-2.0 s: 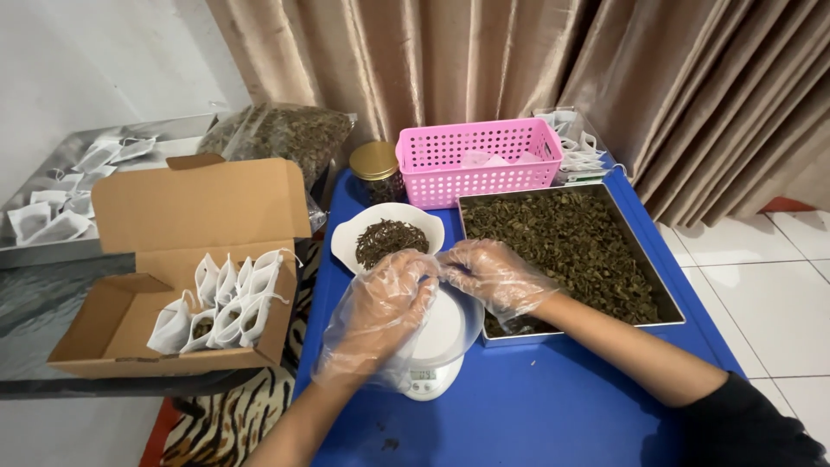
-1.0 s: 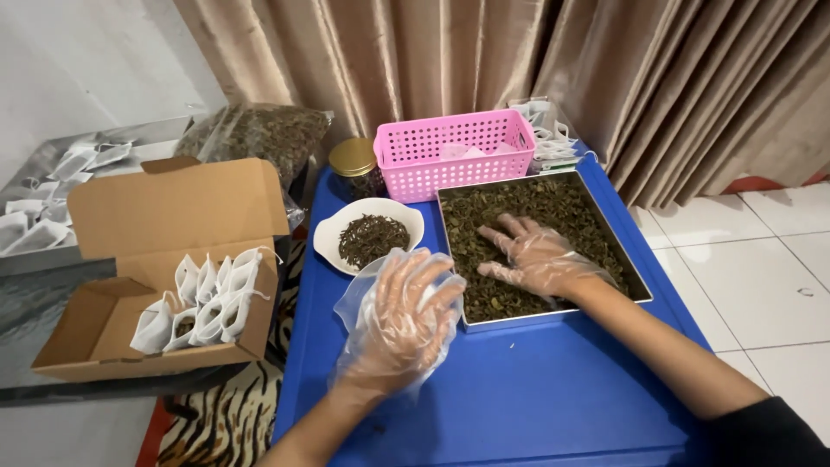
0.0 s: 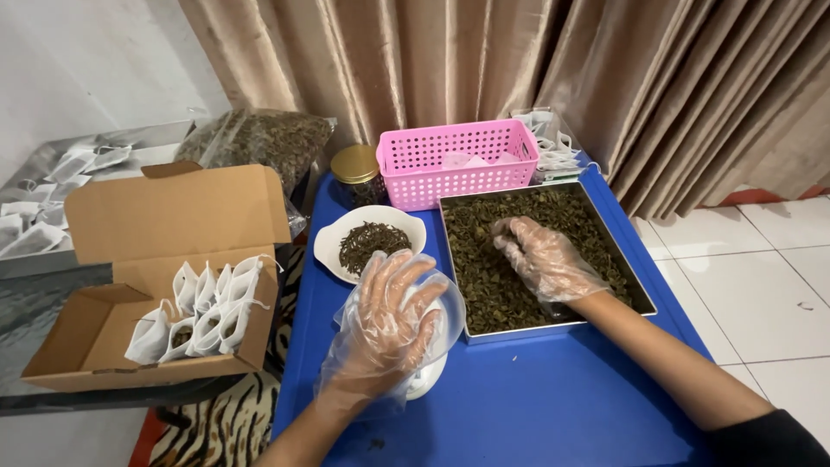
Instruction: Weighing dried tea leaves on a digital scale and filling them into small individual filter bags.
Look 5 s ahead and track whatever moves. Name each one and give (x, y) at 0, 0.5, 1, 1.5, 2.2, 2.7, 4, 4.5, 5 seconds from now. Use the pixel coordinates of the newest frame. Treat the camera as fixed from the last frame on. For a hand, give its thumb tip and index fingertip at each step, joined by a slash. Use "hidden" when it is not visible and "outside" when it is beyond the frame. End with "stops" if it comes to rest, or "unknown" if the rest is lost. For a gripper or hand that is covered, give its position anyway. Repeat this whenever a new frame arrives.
left hand: (433, 313)/(440, 282) (434, 313)/(442, 282) (434, 313)/(442, 281) (434, 315)/(444, 284) (430, 314)/(439, 283) (429, 309)/(437, 279) (431, 307)/(440, 278) (429, 304)/(436, 273) (422, 299)/(425, 275)
right hand: (515, 224)/(500, 226) (523, 241)/(497, 222) (527, 240)/(498, 198) (497, 252)/(495, 242) (477, 308)/(464, 273) (491, 263)/(478, 257) (501, 252)/(488, 255) (512, 298)/(503, 277) (515, 263)/(503, 257)

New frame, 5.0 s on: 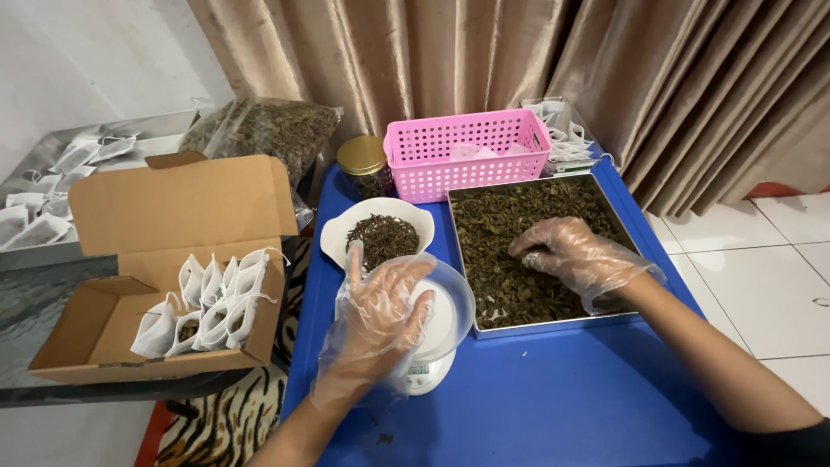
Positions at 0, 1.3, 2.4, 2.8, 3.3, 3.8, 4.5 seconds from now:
pinch of dried tea leaves: hidden hidden hidden (437, 295) (426, 312) (432, 315) (420, 308)
left hand: (429, 296)/(432, 272) (504, 280)/(519, 258) (504, 273)/(508, 260) (432, 311)/(436, 282) (412, 312)/(430, 289) (433, 304)/(430, 289) (410, 290)/(409, 282)
right hand: (523, 259)/(511, 253) (532, 224)/(535, 219) (530, 229)/(537, 227) (532, 233)/(537, 231) (530, 236)/(536, 234) (530, 235)/(536, 232) (530, 231)/(533, 224)

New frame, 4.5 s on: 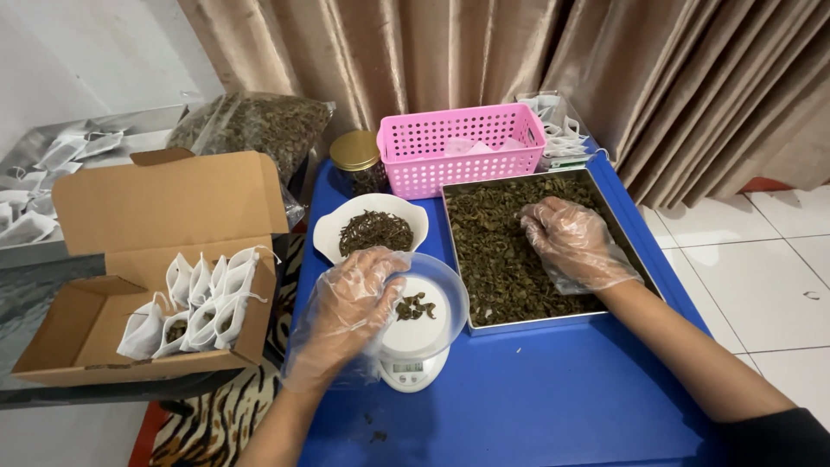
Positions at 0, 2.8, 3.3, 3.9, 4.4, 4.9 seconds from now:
left hand: (403, 285)/(402, 276) (518, 292)/(527, 284) (528, 278)/(535, 281) (534, 283)/(531, 280) (478, 284)/(487, 274) (411, 313)/(419, 290)
right hand: (524, 225)/(527, 218) (532, 161)/(522, 162) (524, 166)/(518, 171) (527, 168)/(521, 176) (520, 176)/(514, 184) (519, 176)/(513, 181)

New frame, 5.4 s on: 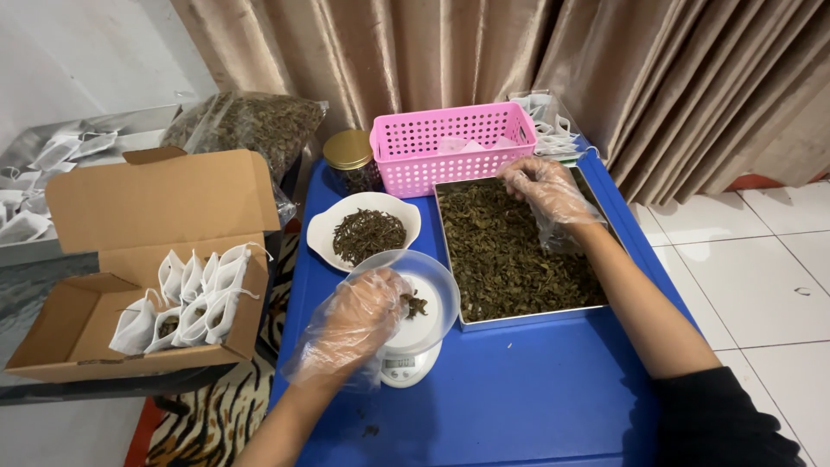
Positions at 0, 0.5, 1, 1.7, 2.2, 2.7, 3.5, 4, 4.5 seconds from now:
left hand: (399, 306)/(402, 277) (396, 311)/(400, 269) (382, 271)/(384, 255) (388, 276)/(395, 250) (393, 277)/(398, 253) (390, 274)/(397, 252) (390, 275)/(397, 256) (392, 274)/(397, 258) (394, 277)/(393, 266)
right hand: (507, 173)/(502, 179) (508, 175)/(503, 180) (507, 175)/(502, 180) (505, 178)/(500, 182) (498, 185)/(495, 185) (427, 304)/(418, 290) (418, 291)/(423, 299) (480, 237)/(477, 237) (511, 184)/(514, 187)

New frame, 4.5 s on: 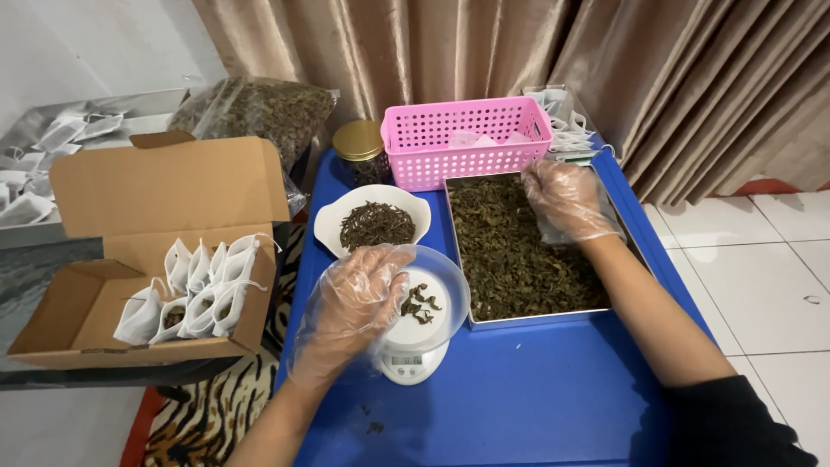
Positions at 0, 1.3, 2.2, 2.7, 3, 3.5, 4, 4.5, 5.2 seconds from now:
left hand: (409, 272)/(408, 261) (414, 280)/(416, 275) (414, 286)/(413, 283) (416, 285)/(409, 280) (433, 316)/(433, 298) (429, 310)/(422, 293) (431, 304)/(425, 290) (426, 297)/(419, 284) (404, 274)/(408, 251)
right hand: (527, 179)/(530, 183) (517, 196)/(520, 196) (514, 193)/(515, 195) (512, 202)/(515, 201) (511, 203)/(517, 203) (512, 202)/(517, 203) (512, 203)/(518, 202) (512, 203)/(515, 199) (507, 200)/(510, 197)

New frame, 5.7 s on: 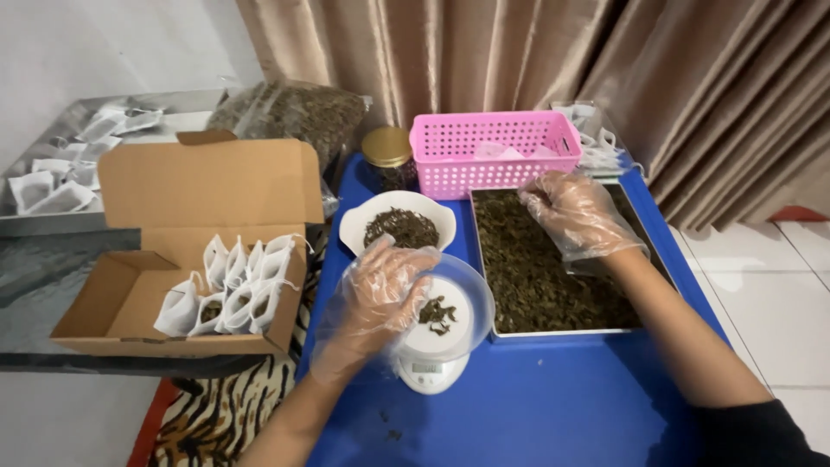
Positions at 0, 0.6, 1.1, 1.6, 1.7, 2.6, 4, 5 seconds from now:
left hand: (431, 278)/(436, 264) (428, 276)/(432, 269) (431, 266)/(434, 264) (434, 270)/(435, 270) (435, 270)/(434, 269) (430, 265)/(429, 267) (444, 282)/(447, 251) (449, 292)/(452, 281)
right hand: (525, 202)/(527, 196) (497, 144)/(514, 147) (515, 164)/(516, 156) (507, 158)/(508, 153) (506, 156)/(509, 149) (511, 161)/(510, 156) (469, 256)/(463, 231) (473, 284)/(463, 261)

